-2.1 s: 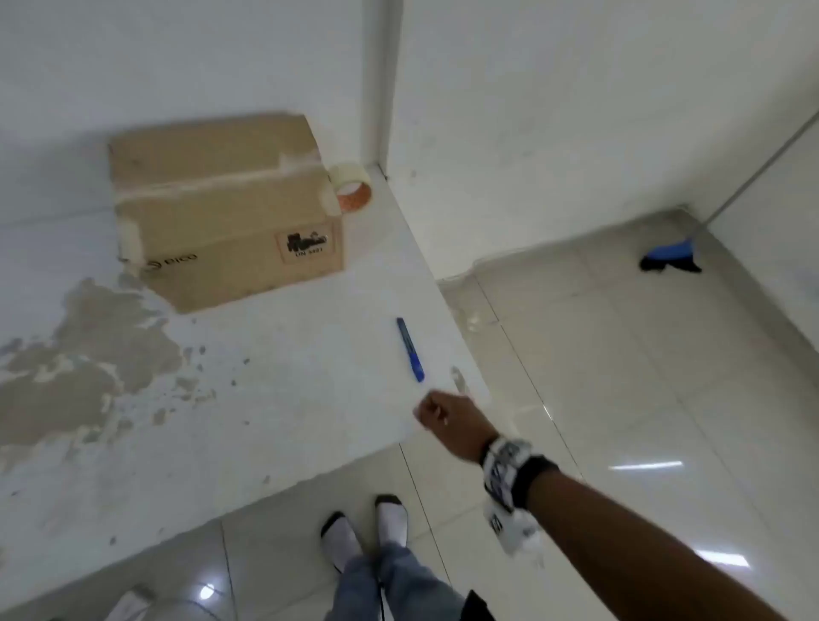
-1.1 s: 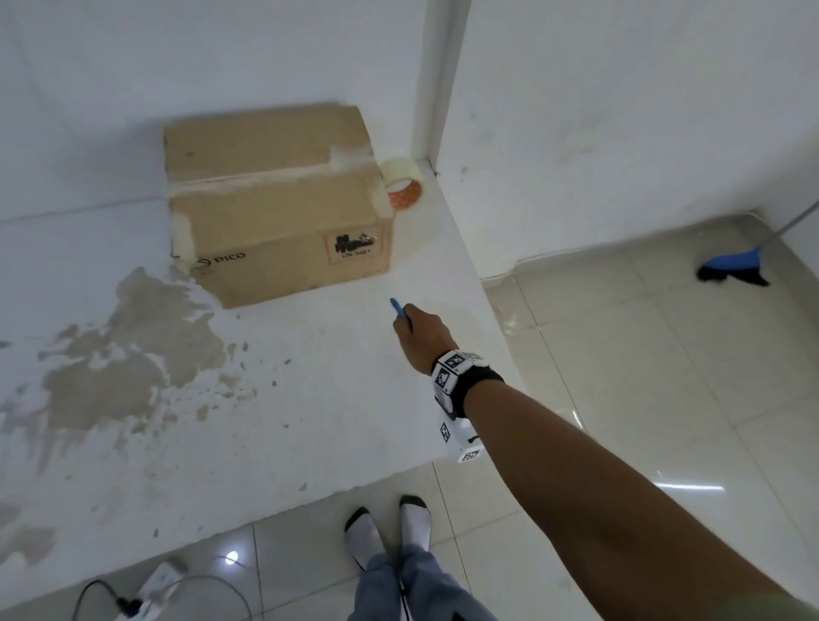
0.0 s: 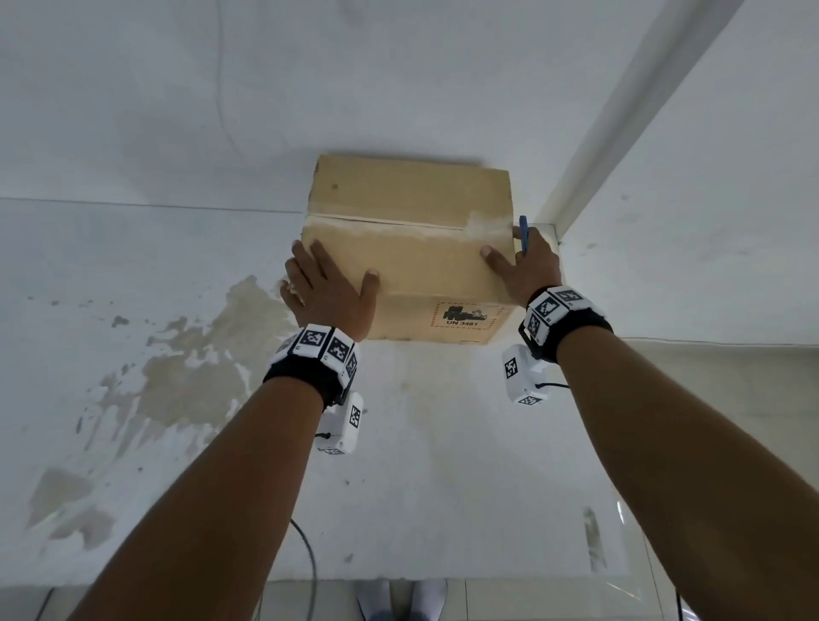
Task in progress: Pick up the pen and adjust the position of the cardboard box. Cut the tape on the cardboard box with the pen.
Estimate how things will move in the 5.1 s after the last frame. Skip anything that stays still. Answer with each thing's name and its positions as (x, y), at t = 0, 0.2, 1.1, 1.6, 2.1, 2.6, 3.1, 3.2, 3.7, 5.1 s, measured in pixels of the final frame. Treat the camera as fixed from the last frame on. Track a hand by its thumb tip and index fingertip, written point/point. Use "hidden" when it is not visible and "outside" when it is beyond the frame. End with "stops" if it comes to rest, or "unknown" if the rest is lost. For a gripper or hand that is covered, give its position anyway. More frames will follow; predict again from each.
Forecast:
blue pen-style cutter: (525, 241) (530, 269) (554, 280) (549, 365) (555, 376) (446, 421) (439, 413) (442, 414) (495, 413) (473, 404)
brown cardboard box: (409, 246) (418, 254) (410, 278) (432, 293) stops
clear tape roll with orange core: (429, 499) (429, 499) (429, 499) (429, 499) (429, 499) (429, 499) (429, 499) (429, 499) (434, 484) (444, 514)
left hand: (368, 272)/(312, 246) (362, 274)/(313, 237) (453, 339)/(363, 317) (368, 314)/(345, 303) (360, 307)/(335, 292) (360, 307)/(334, 290) (361, 307)/(335, 291) (361, 307)/(335, 291) (409, 390)/(401, 416) (423, 405)/(413, 459)
right hand: (485, 244)/(512, 236) (482, 268)/(514, 268) (515, 275)/(545, 255) (493, 344)/(533, 356) (519, 353)/(534, 361) (446, 413)/(426, 391) (443, 416)/(434, 429) (443, 412)/(437, 429) (492, 397)/(476, 378) (484, 389)/(472, 387)

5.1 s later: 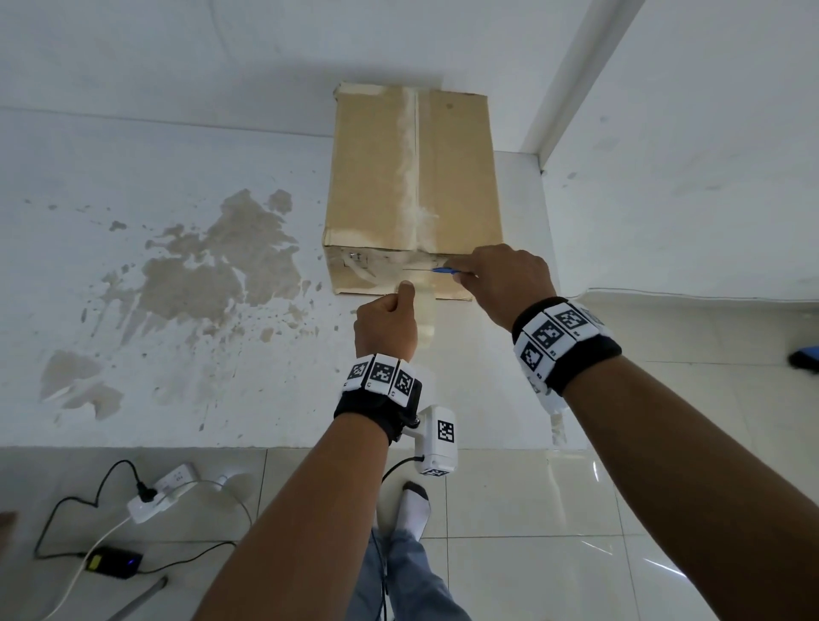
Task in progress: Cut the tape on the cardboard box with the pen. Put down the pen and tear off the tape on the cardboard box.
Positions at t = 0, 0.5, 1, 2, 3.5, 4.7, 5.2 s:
blue pen-style cutter: (450, 270) (456, 276) (424, 273) (515, 383) stops
clear tape roll with orange core: (420, 320) (412, 330) (404, 333) (446, 351) (389, 329) (387, 307) (382, 307)
left hand: (407, 284)/(397, 325) (397, 293)/(389, 335) (387, 297)/(380, 340) (386, 305)/(371, 337) (381, 294)/(364, 336) (382, 277)/(366, 321) (378, 275)/(363, 320)
right hand: (462, 267)/(451, 271) (444, 269)/(441, 277) (432, 286)/(403, 252) (523, 389)/(518, 379) (438, 273)/(427, 252) (421, 259)/(430, 252) (416, 263)/(429, 253)

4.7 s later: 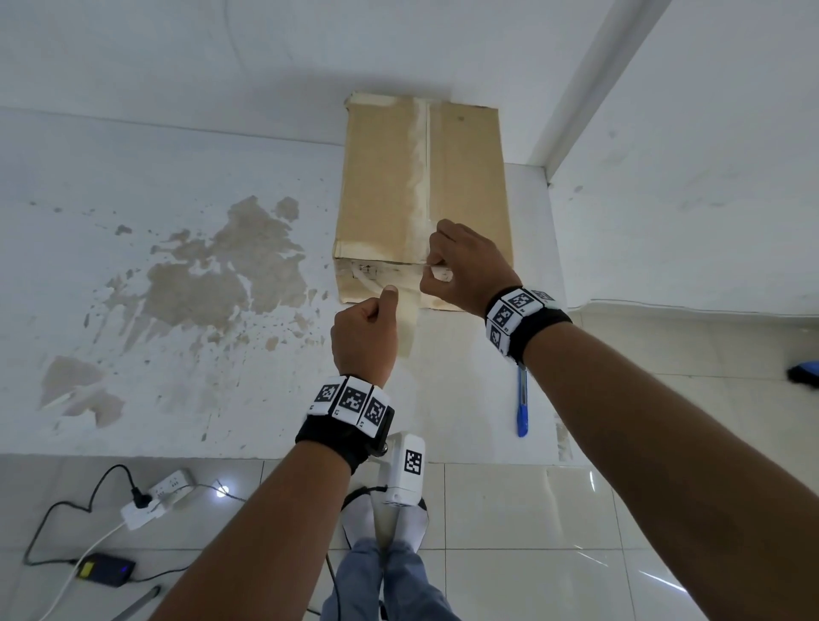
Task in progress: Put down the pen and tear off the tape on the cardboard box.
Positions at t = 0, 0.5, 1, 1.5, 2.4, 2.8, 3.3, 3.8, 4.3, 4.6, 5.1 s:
right hand: (431, 272)/(440, 265) (425, 276)/(439, 266) (418, 268)/(441, 265) (415, 272)/(440, 263) (426, 276)/(446, 264) (416, 276)/(444, 262) (421, 280)/(440, 262) (422, 284)/(435, 261) (439, 283)/(443, 264) (431, 273)/(440, 264) (421, 270)/(419, 241)

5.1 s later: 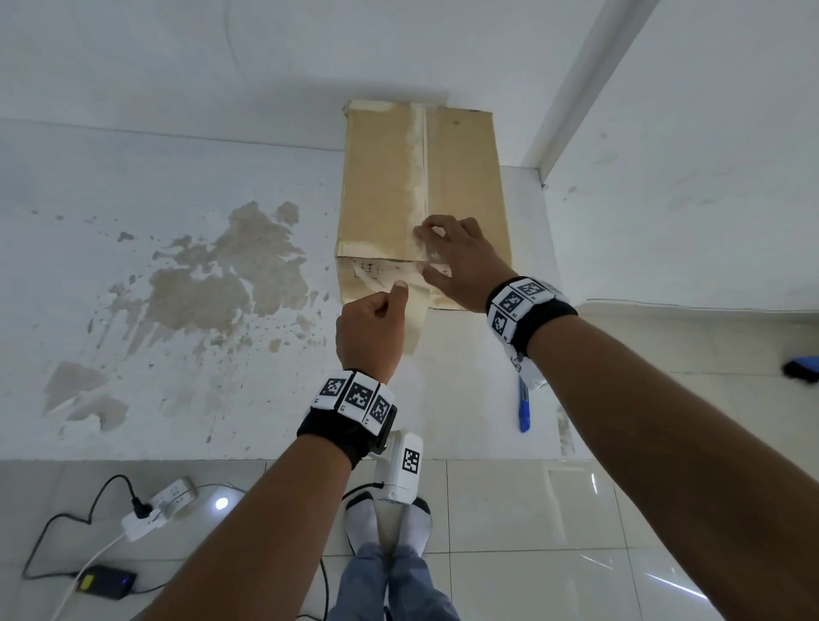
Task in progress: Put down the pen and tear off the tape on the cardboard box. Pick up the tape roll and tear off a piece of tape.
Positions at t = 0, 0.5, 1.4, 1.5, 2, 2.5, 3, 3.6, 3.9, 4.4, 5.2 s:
clear tape roll with orange core: (412, 320) (404, 320) (402, 319) (401, 318) (402, 315) (404, 313) (404, 306) (408, 241) (410, 141) (414, 75) (414, 52)
left hand: (401, 284)/(381, 329) (393, 283)/(374, 330) (390, 282)/(371, 329) (389, 280)/(370, 327) (389, 278)/(371, 325) (392, 275)/(377, 322) (391, 265)/(372, 315) (399, 225)/(402, 263) (401, 130)/(394, 185) (405, 38)/(413, 97) (415, 0)/(423, 72)
right hand: (421, 268)/(419, 240) (409, 276)/(416, 237) (420, 277)/(415, 235) (412, 280)/(416, 232) (397, 279)/(418, 238) (411, 267)/(417, 231) (439, 281)/(421, 223) (420, 173)/(413, 168) (416, 96)/(411, 56) outside outside

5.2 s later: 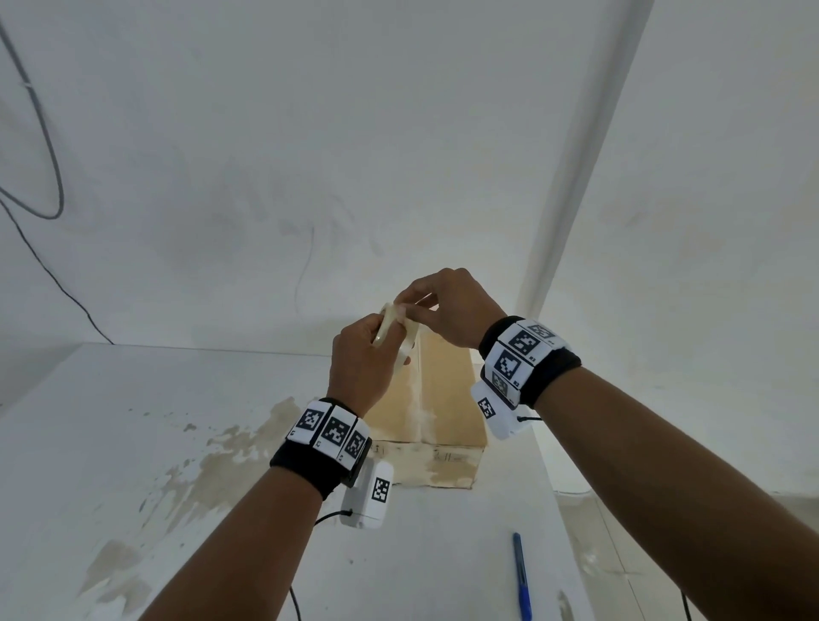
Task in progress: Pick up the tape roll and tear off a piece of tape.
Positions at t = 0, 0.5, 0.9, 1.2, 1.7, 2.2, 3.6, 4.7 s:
clear tape roll with orange core: (398, 333) (403, 332) (396, 341) (398, 349) (398, 350) (395, 336) (383, 339) (378, 331)
left hand: (397, 316)/(403, 339) (398, 320)/(414, 331) (392, 322)/(407, 340) (397, 325)/(409, 343) (395, 325)/(407, 343) (393, 314)/(404, 330) (377, 319)/(392, 327) (378, 316)/(389, 324)
right hand: (402, 307)/(397, 306) (410, 286)/(411, 293) (403, 279)/(408, 291) (400, 294)/(411, 297) (398, 290)/(406, 298) (387, 300)/(403, 271) (394, 308)/(404, 274) (378, 306)/(379, 301)

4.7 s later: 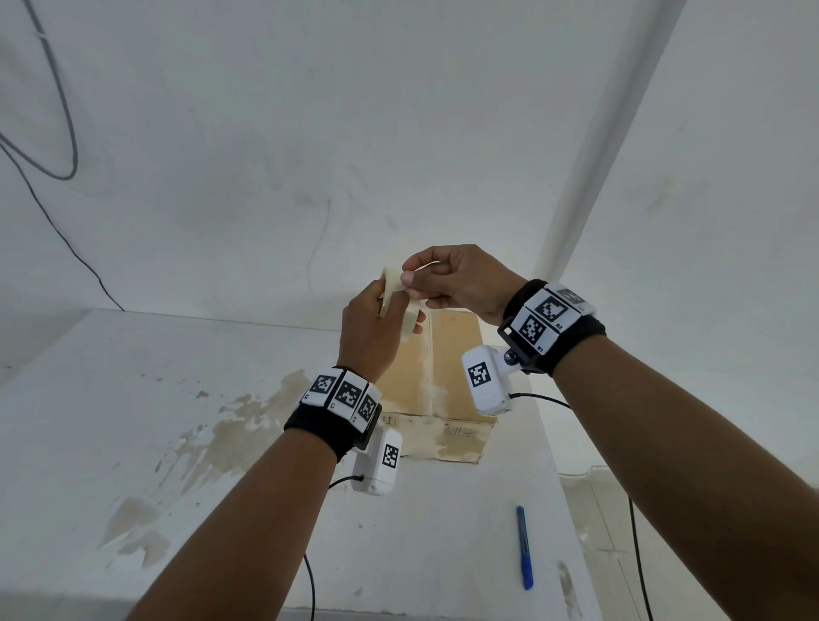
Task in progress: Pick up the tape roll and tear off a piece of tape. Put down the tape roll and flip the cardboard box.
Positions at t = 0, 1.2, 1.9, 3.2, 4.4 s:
clear tape roll with orange core: (402, 302) (405, 318) (419, 321) (424, 318) hidden
left hand: (403, 287)/(413, 296) (394, 295)/(415, 308) (407, 295)/(427, 313) (418, 299)/(429, 317) unknown
right hand: (405, 276)/(405, 272) (402, 284)/(402, 276) (414, 249)/(420, 282) (426, 243)/(433, 278) unknown

